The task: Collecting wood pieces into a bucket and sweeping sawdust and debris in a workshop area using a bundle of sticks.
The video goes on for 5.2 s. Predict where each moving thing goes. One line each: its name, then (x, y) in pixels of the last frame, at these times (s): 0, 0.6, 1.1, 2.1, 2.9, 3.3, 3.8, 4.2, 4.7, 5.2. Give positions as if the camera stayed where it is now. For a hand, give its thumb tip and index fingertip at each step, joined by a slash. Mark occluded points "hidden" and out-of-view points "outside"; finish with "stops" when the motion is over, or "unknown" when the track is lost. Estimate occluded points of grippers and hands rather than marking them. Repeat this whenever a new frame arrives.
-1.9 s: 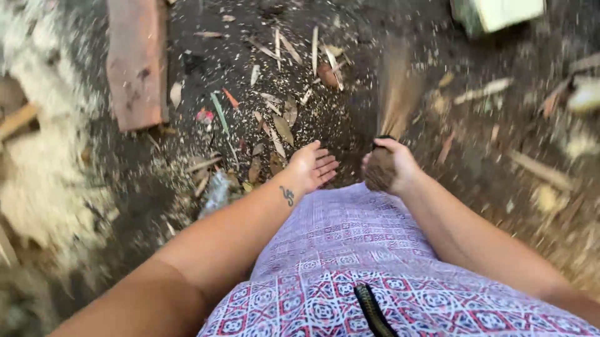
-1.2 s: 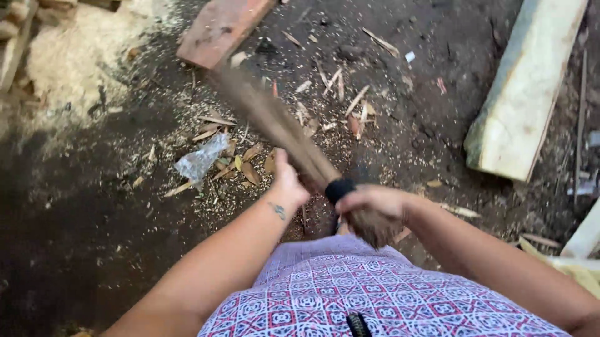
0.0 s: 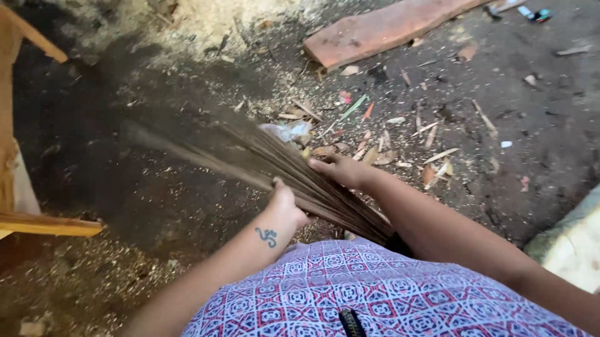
stick broom with black binding: (286, 180) (313, 176) (278, 229) (337, 153) (289, 118) (225, 125) (270, 103) (220, 101) (264, 55) (217, 60)
crumpled clear plastic bag: (286, 131) (286, 131) (286, 131) (286, 131) (295, 107) (316, 75) (315, 78) (325, 40) (313, 5) (386, 73)
pile of dry leaves and wood chips: (366, 145) (366, 145) (366, 145) (393, 130) (361, 104) (344, 83) (353, 80) (324, 58) (320, 26) (295, 28)
left hand: (275, 177)/(300, 180) (276, 169)/(301, 173) (261, 220)/(261, 234) (315, 164)/(316, 180) (227, 138)/(242, 150) (238, 120)/(246, 138) (253, 102)/(259, 121) (235, 91)/(242, 102) (244, 55)/(252, 67) (222, 52)/(227, 63)
right hand: (313, 165)/(330, 166) (387, 199)/(391, 206) (286, 218)/(291, 235) (344, 156)/(340, 162) (306, 120)/(298, 126) (227, 131)/(217, 139) (256, 114)/(241, 121) (232, 104)/(223, 112) (243, 70)/(232, 77) (212, 68)/(199, 72)

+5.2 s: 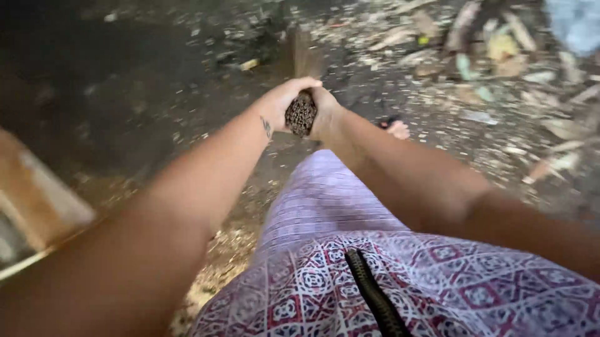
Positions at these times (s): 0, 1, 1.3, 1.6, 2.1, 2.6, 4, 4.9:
stick broom with black binding: (302, 84) (482, 74) (437, 109) outside (517, 154) outside outside outside
pile of dry leaves and wood chips: (497, 66) outside outside outside outside outside outside outside
left hand: (316, 82)/(320, 94) (381, 80)/(375, 99) (432, 112)/(415, 127) (508, 103)/(488, 120) (544, 147)/(522, 169) (554, 144)/(530, 158) (561, 106)/(546, 107) outside
right hand: (291, 96)/(270, 108) (446, 96)/(432, 100) (460, 109)/(436, 123) outside (540, 157)/(517, 164) outside outside outside

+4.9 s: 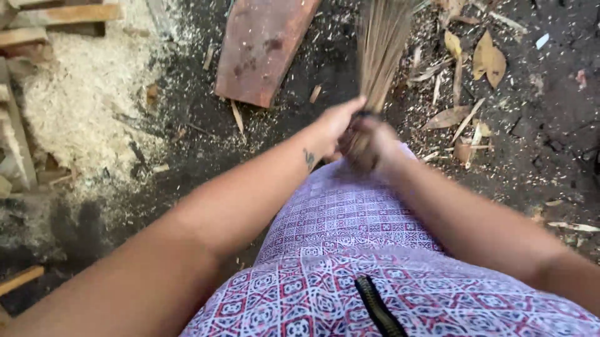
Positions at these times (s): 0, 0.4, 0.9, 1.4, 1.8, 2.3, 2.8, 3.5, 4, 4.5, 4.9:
stick broom with black binding: (377, 84) (375, 71) (397, 13) outside outside outside outside (463, 9) outside (497, 134) outside
pile of dry leaves and wood chips: (455, 75) (458, 20) outside outside outside outside outside outside outside outside outside
left hand: (364, 100)/(363, 117) (400, 44)/(410, 61) (429, 11)/(441, 25) outside outside outside outside (450, 20)/(425, 31) outside/(520, 9) (524, 134)/(498, 144) outside/(575, 53)
right hand: (359, 116)/(346, 120) (407, 86)/(403, 82) (406, 33)/(390, 50) outside outside outside outside (422, 41)/(396, 34) (531, 7)/(503, 2) (518, 134)/(503, 116) (553, 73)/(521, 77)

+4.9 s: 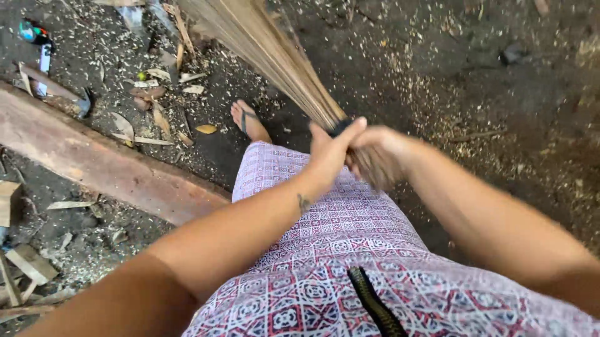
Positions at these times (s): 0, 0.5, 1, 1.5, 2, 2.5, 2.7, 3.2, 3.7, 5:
stick broom with black binding: (295, 80) (173, 30) outside outside outside outside outside outside outside outside
pile of dry leaves and wood chips: (164, 66) (138, 43) (115, 21) (115, 21) outside outside outside outside outside outside
left hand: (357, 120)/(335, 117) (174, 39)/(193, 49) outside/(192, 8) outside outside outside outside outside outside outside
right hand: (349, 134)/(346, 157) (162, 37)/(161, 54) outside/(156, 13) outside outside outside outside outside outside outside

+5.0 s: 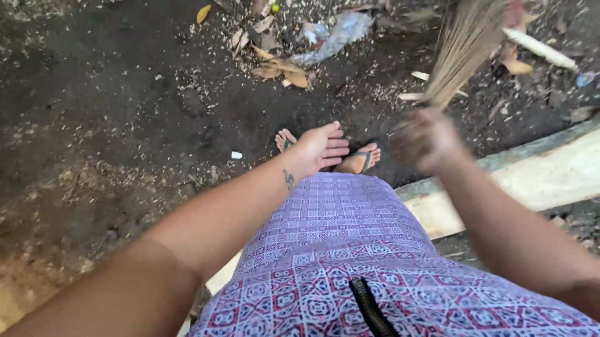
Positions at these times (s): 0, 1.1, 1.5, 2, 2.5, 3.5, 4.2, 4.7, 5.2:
stick broom with black binding: (448, 80) (310, 57) (140, 35) (120, 33) outside (314, 83) (463, 39) (526, 36) outside
crumpled clear plastic bag: (336, 36) (488, 5) hidden hidden hidden (556, 65) stops
pile of dry leaves and wood chips: (431, 37) (377, 24) (269, 3) outside outside outside outside outside outside
left hand: (331, 125)/(338, 136) (221, 114)/(240, 121) (177, 128)/(197, 130) (187, 129)/(207, 134) (185, 110)/(206, 115) (333, 79)/(342, 102) (487, 66)/(462, 71) (524, 52)/(515, 64) (499, 16)/(494, 26)
right hand: (412, 109)/(406, 116) (288, 75)/(279, 88) (147, 23)/(135, 34) (126, 9)/(118, 19) outside (316, 90)/(302, 101) (469, 69)/(448, 75) (502, 61)/(481, 68) (483, 20)/(463, 29)

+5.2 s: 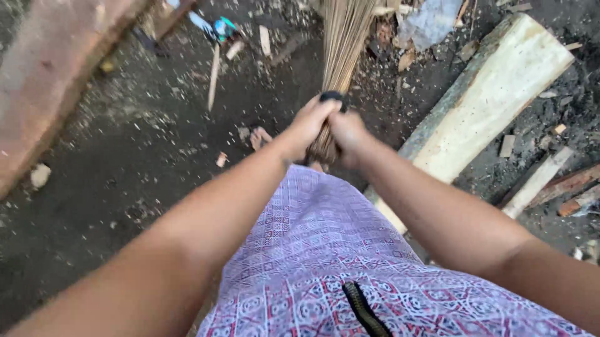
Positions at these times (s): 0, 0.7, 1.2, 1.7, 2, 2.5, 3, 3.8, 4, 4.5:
stick broom with black binding: (336, 80) (257, 67) (291, 57) outside outside outside outside outside outside outside
pile of dry leaves and wood chips: (389, 28) (374, 18) (374, 18) outside outside outside outside outside outside outside
left hand: (333, 104)/(337, 104) (262, 75)/(277, 95) (320, 23)/(326, 19) outside outside outside outside outside outside outside
right hand: (325, 109)/(316, 118) (255, 84)/(242, 97) (308, 44)/(298, 58) outside outside outside outside outside outside outside

